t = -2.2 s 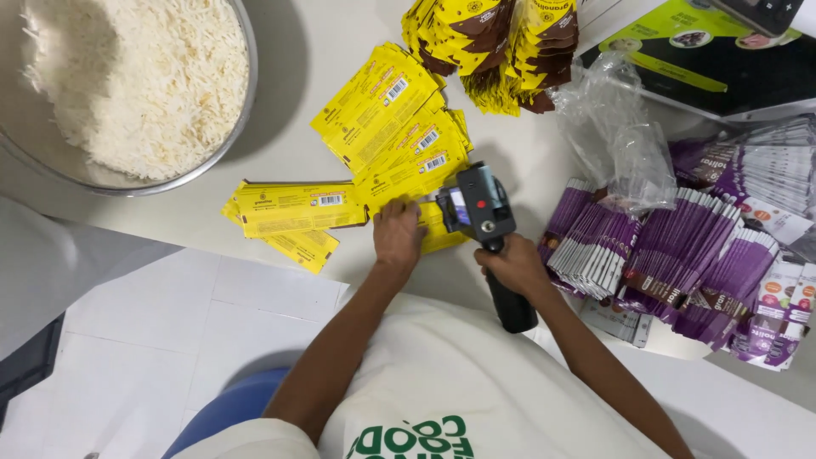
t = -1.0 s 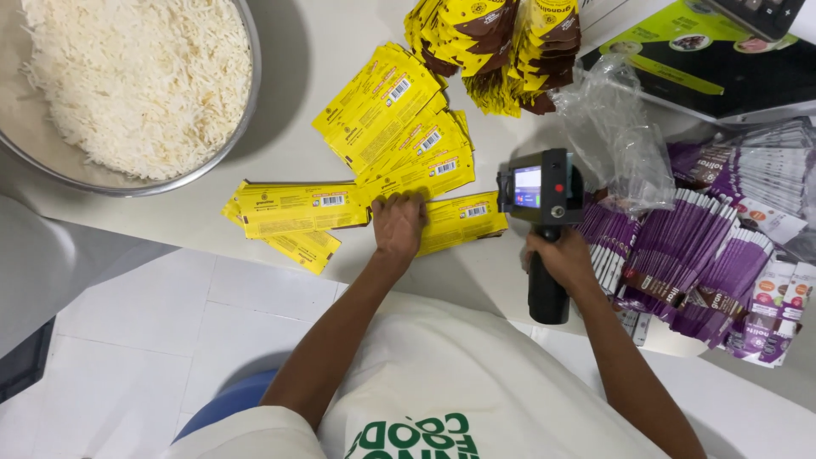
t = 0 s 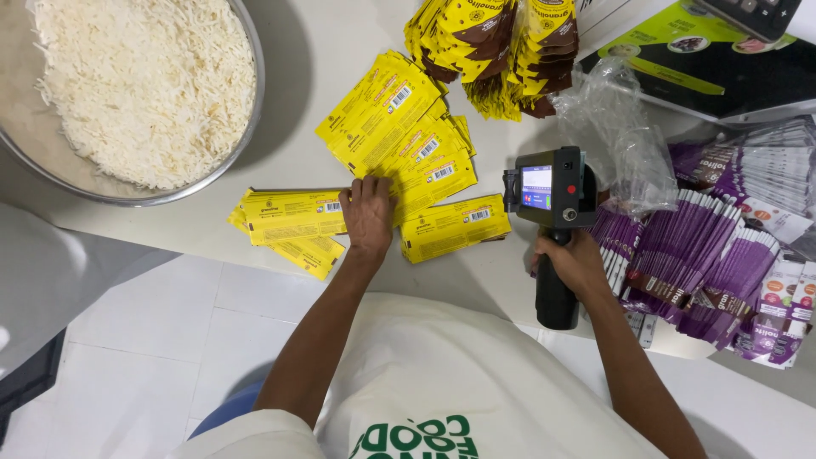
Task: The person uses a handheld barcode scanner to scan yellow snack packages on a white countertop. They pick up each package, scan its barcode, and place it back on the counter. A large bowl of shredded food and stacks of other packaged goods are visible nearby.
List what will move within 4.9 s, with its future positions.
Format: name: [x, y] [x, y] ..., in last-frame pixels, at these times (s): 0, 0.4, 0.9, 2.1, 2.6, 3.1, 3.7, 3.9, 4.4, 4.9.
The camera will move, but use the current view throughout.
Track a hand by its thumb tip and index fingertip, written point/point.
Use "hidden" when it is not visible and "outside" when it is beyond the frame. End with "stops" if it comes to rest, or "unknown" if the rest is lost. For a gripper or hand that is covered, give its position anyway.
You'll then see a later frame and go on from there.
black handheld scanner: [555, 217] [570, 217] [490, 225] [564, 223] [552, 219] [552, 223] [502, 226] [542, 219] [493, 227] [553, 216]
yellow snack package: [455, 227] [442, 195] [409, 141] stops
yellow snack package: hidden hidden hidden [458, 224] [457, 226] [449, 207] [414, 172] [414, 172] hidden hidden
yellow snack package: hidden hidden hidden hidden hidden [454, 231] [454, 231] [452, 215] [416, 174] [416, 174]
left hand: [391, 199]/[389, 184] [416, 206]/[411, 201] [427, 224]/[425, 223] [432, 220]/[429, 208] [418, 214]/[416, 212] [411, 215]/[406, 212] [427, 230]/[422, 224] [411, 209]/[406, 202] [428, 227]/[425, 218] [427, 227]/[421, 215]
right hand: [527, 247]/[533, 249] [535, 245]/[551, 233] [481, 251]/[489, 258] [532, 250]/[546, 237] [533, 249]/[535, 256] [530, 251]/[532, 265] [488, 252]/[500, 262] [511, 247]/[518, 257] [482, 250]/[489, 256] [526, 247]/[534, 248]

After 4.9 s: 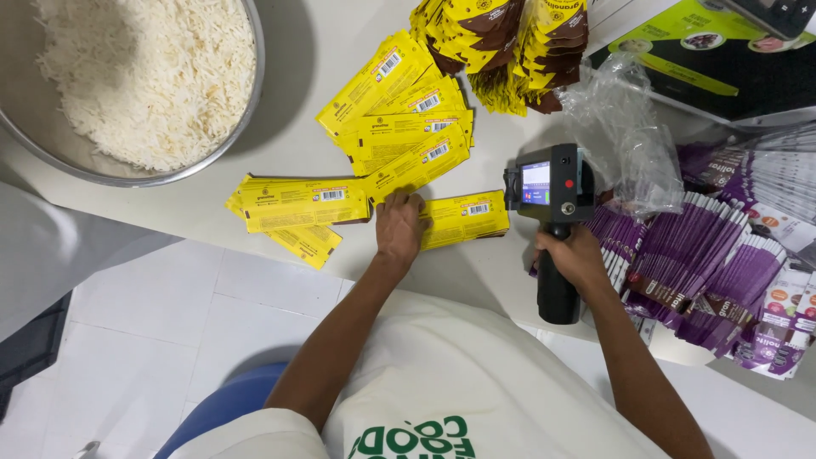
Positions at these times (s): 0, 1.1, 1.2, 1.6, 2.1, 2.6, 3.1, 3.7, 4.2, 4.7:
black handheld scanner: [555, 214] [488, 222] [506, 217] [523, 218] [488, 228] [542, 222] [509, 220] [489, 224] [498, 223] [486, 225]
yellow snack package: hidden [446, 223] [446, 223] [418, 163] [419, 168] [419, 168] hidden hidden hidden hidden
left hand: [427, 221]/[421, 209] [424, 218]/[421, 206] [424, 217]/[421, 206] [410, 197]/[405, 184] [427, 224]/[421, 214] [425, 223]/[419, 214] [425, 222]/[420, 218] [424, 222]/[417, 211] [425, 213]/[421, 196] [429, 218]/[423, 207]
right hand: [525, 245]/[534, 246] [475, 246]/[483, 253] [488, 243]/[496, 248] [500, 245]/[505, 254] [473, 255]/[480, 263] [516, 247]/[522, 257] [491, 247]/[499, 254] [477, 248]/[485, 257] [477, 244]/[487, 255] [467, 247]/[479, 259]

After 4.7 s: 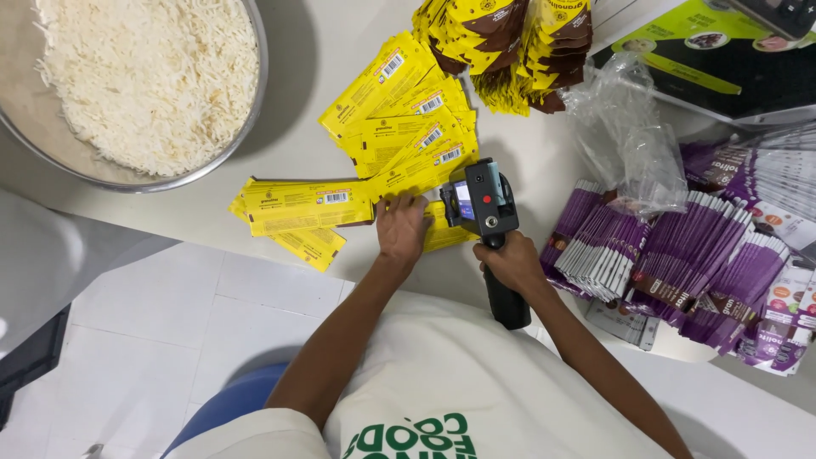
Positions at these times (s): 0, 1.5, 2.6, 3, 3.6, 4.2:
black handheld scanner: [491, 227] [530, 219] [534, 222] [497, 225] [493, 229] [501, 228]
yellow snack package: hidden [454, 220] [424, 166] [419, 166] hidden hidden
left hand: [433, 220]/[426, 208] [423, 215]/[420, 209] [412, 189]/[407, 180] [430, 224]/[425, 216] [436, 224]/[429, 211] [435, 216]/[430, 202]
right hand: [472, 249]/[484, 261] [503, 242]/[517, 255] [510, 245]/[519, 252] [484, 247]/[494, 256] [479, 251]/[488, 260] [486, 249]/[491, 256]

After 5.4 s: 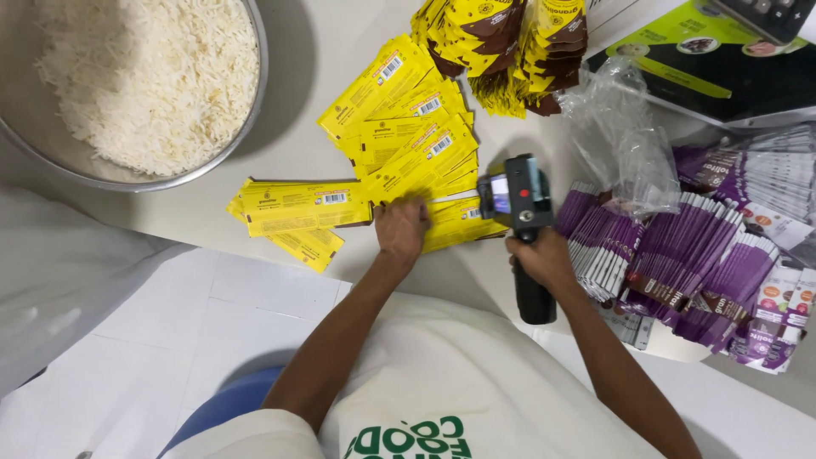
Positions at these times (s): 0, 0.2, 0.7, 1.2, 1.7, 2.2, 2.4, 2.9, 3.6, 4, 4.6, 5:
black handheld scanner: [524, 221] [546, 219] [509, 218] [559, 218] [556, 223] [531, 229] [500, 230] [541, 228] [540, 228] [520, 232] [535, 229] [490, 235]
yellow snack package: [453, 223] [437, 182] [419, 158] hidden hidden hidden hidden hidden hidden hidden hidden hidden
yellow snack package: hidden hidden [455, 222] [437, 168] [432, 118] [428, 144] [428, 144] [428, 144] hidden hidden hidden hidden
yellow snack package: hidden hidden hidden [456, 223] [456, 223] [456, 223] [456, 223] [460, 222] [419, 159] hidden hidden hidden
yellow snack package: hidden hidden hidden hidden hidden hidden hidden hidden [460, 225] [421, 166] [418, 163] hidden
yellow snack package: hidden hidden hidden hidden hidden hidden hidden hidden hidden [454, 227] [440, 194] [420, 169]
left hand: [424, 221]/[420, 221] [403, 194]/[401, 181] [430, 217]/[427, 210] [424, 185]/[430, 160] [445, 188]/[452, 137] [441, 230]/[440, 203] [433, 228]/[429, 210] [424, 215]/[418, 212] [431, 223]/[429, 211] [423, 206]/[418, 195] [407, 200]/[404, 182] [432, 223]/[429, 212]
right hand: [502, 244]/[509, 253] [516, 244]/[524, 252] [491, 241]/[496, 248] [536, 245]/[537, 250] [536, 248]/[535, 257] [510, 255]/[514, 267] [485, 257]/[492, 267] [511, 251]/[521, 258] [519, 249]/[522, 264] [499, 255]/[504, 265] [495, 250]/[513, 252] [470, 256]/[481, 267]

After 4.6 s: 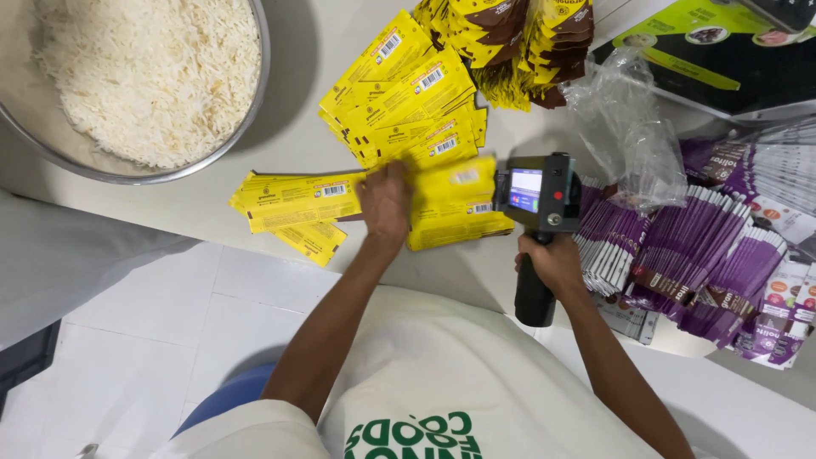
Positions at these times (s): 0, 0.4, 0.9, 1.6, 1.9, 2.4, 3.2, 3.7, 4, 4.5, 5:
black handheld scanner: [539, 221] [494, 227] [538, 220] [537, 219] [505, 224] [547, 216] [553, 226] [505, 227] [495, 229] [549, 222] [496, 222]
yellow snack package: [444, 186] [423, 160] [423, 160] hidden hidden hidden hidden hidden hidden hidden hidden
yellow snack package: [459, 223] [459, 223] [454, 196] [424, 157] hidden hidden hidden hidden hidden hidden hidden
yellow snack package: hidden hidden hidden hidden [451, 221] [456, 205] [423, 161] hidden hidden hidden hidden
yellow snack package: hidden hidden hidden hidden hidden hidden hidden [450, 224] [450, 224] [454, 198] [420, 164]
left hand: [410, 192]/[407, 174] [435, 215]/[432, 204] [419, 193]/[418, 184] [430, 215]/[426, 212] [431, 216]/[425, 203] [421, 200]/[418, 200] [432, 212]/[432, 211] [436, 221]/[435, 205] [437, 221]/[433, 211] [413, 199]/[409, 192] [432, 220]/[425, 210]
right hand: [498, 242]/[517, 245] [474, 248]/[485, 259] [510, 240]/[519, 254] [512, 240]/[520, 250] [487, 247]/[495, 255] [517, 239]/[529, 245] [518, 251]/[530, 250] [488, 251]/[496, 260] [478, 253]/[485, 264] [520, 247]/[525, 257] [480, 245]/[488, 255]

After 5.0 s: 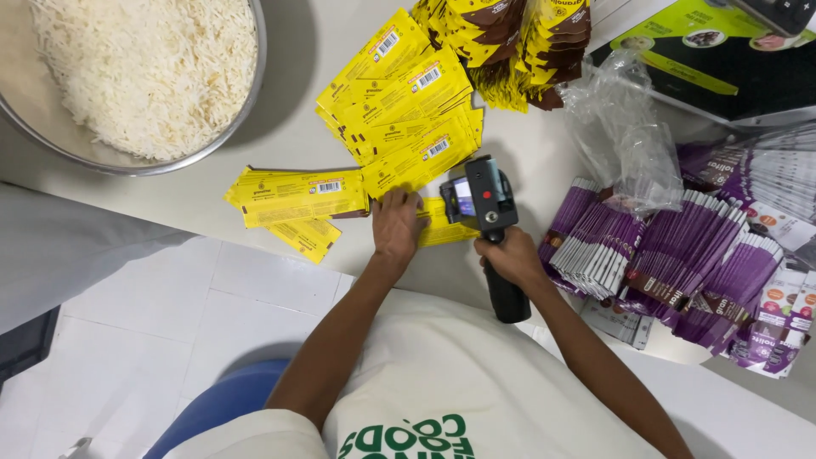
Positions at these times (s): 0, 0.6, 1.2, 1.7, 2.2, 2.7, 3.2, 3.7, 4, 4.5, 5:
black handheld scanner: [490, 222] [553, 220] [496, 227] [541, 220] [507, 218] [497, 223] [536, 219] [506, 219] [550, 217] [550, 220] [548, 224]
yellow snack package: hidden hidden [444, 223] [436, 172] [425, 156] [425, 156] hidden hidden hidden hidden hidden
yellow snack package: hidden hidden hidden [448, 217] [448, 217] [448, 217] [439, 185] [426, 165] stops
left hand: [427, 219]/[420, 208] [424, 219]/[418, 207] [428, 216]/[424, 203] [406, 185]/[404, 171] [425, 212]/[424, 201] [424, 213]/[419, 201] [404, 188]/[401, 174] [427, 217]/[422, 206] [425, 216]/[420, 207] stops
right hand: [473, 244]/[482, 254] [528, 249]/[530, 252] [479, 251]/[487, 260] [510, 243]/[520, 252] [490, 239]/[496, 246] [479, 245]/[486, 255] [506, 241]/[513, 255] [485, 241]/[494, 250] [527, 243]/[528, 252] [525, 246]/[526, 256] [519, 250]/[527, 254]

